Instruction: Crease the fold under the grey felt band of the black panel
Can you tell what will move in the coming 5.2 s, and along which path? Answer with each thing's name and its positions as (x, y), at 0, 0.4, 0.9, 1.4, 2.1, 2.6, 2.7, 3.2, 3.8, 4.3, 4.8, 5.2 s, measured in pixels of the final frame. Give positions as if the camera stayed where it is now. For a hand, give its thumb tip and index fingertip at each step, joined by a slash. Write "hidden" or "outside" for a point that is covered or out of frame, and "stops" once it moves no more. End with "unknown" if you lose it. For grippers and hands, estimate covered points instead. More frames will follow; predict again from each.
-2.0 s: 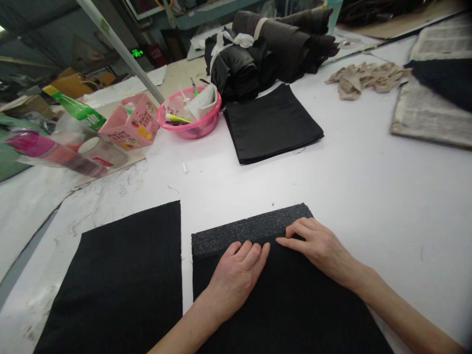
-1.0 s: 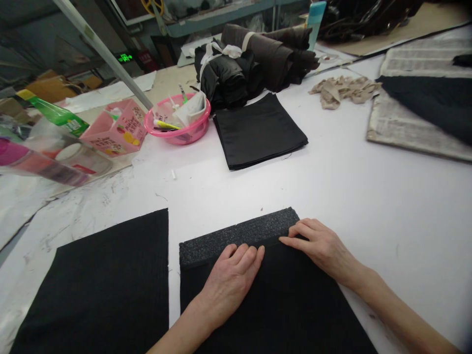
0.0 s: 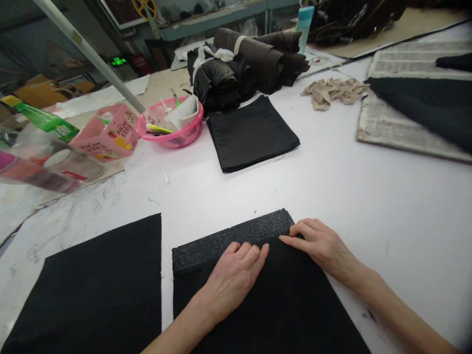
black panel with grey felt band: (257, 301) (256, 299) (253, 300) (250, 296) (247, 297) (245, 298) (245, 299) (245, 298) (245, 300) (246, 301) (246, 303) (246, 306)
left hand: (255, 262)/(270, 246) (256, 261)/(272, 245) (262, 258)/(275, 242) (266, 255)/(278, 241) (276, 253)/(283, 240) (280, 251)/(289, 236) (280, 253)/(289, 236) (282, 251)/(290, 237) (285, 252)/(291, 238) (287, 252)/(294, 237) (284, 253)/(289, 238) (281, 254)/(287, 237)
right hand: (296, 242)/(281, 239) (297, 241)/(281, 238) (298, 241)/(282, 237) (305, 237)/(289, 235) (305, 240)/(289, 236) (308, 237)/(295, 235) (308, 238)/(295, 235) (310, 237)/(298, 233) (309, 238)/(295, 234) (316, 238)/(301, 230) (313, 246)/(291, 233) (318, 247)/(301, 232)

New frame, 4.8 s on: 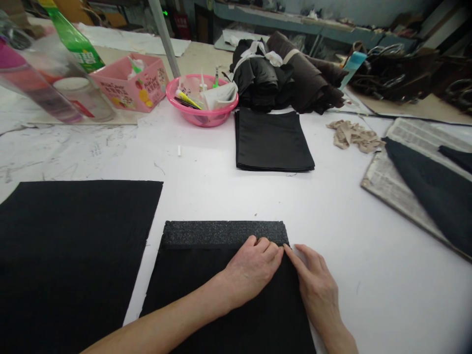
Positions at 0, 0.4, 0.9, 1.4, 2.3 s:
black panel with grey felt band: (226, 295) (224, 298) (225, 297) (221, 307) (221, 314)
left hand: (276, 261)/(283, 249) (272, 261)/(281, 248) (239, 264)/(247, 249) (165, 268)/(180, 249) (166, 267)/(177, 260)
right hand: (301, 263)/(287, 246) (306, 266)/(295, 248) (285, 264)/(284, 243) (285, 264)/(285, 245) (270, 254)/(275, 255)

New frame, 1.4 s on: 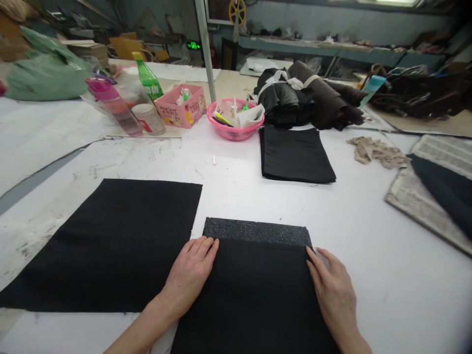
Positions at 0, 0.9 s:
right hand: (311, 264)/(311, 248) (298, 253)/(302, 255)

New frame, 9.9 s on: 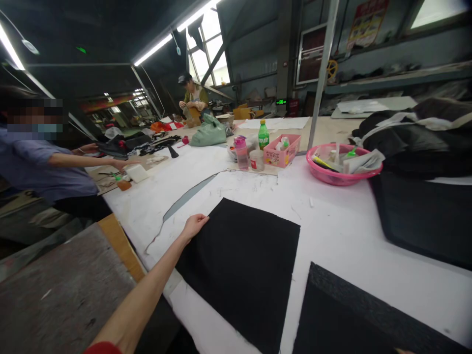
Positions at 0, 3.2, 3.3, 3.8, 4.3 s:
left hand: (209, 219)/(208, 220) (221, 310)/(223, 294) (221, 310)/(222, 295) (219, 312)/(220, 295) (212, 312)/(218, 304)

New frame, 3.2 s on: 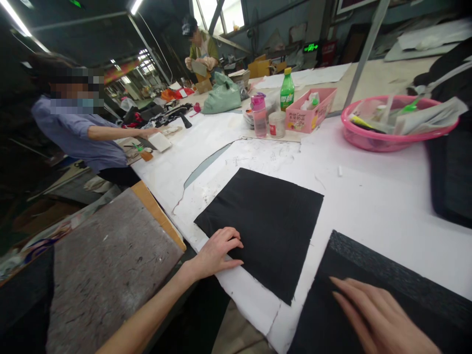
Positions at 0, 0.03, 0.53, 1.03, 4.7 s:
right hand: (325, 302)/(316, 278) (325, 302)/(316, 278) (267, 286)/(262, 265) (267, 284)/(262, 267) (299, 278)/(290, 272)

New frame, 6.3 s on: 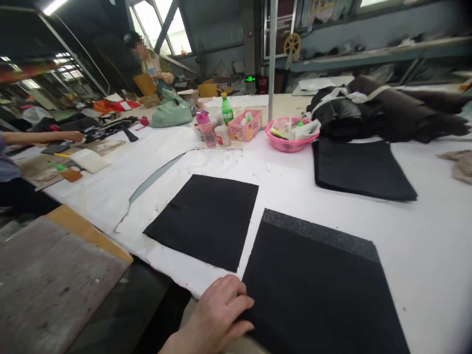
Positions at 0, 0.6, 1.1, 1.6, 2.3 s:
black panel with grey felt band: (317, 290) (317, 290) (317, 290) (317, 290) (316, 273)
left hand: (251, 321)/(253, 303) (264, 348)/(261, 313) (269, 353)/(257, 323) (267, 334)/(259, 318) (269, 237)/(263, 230)

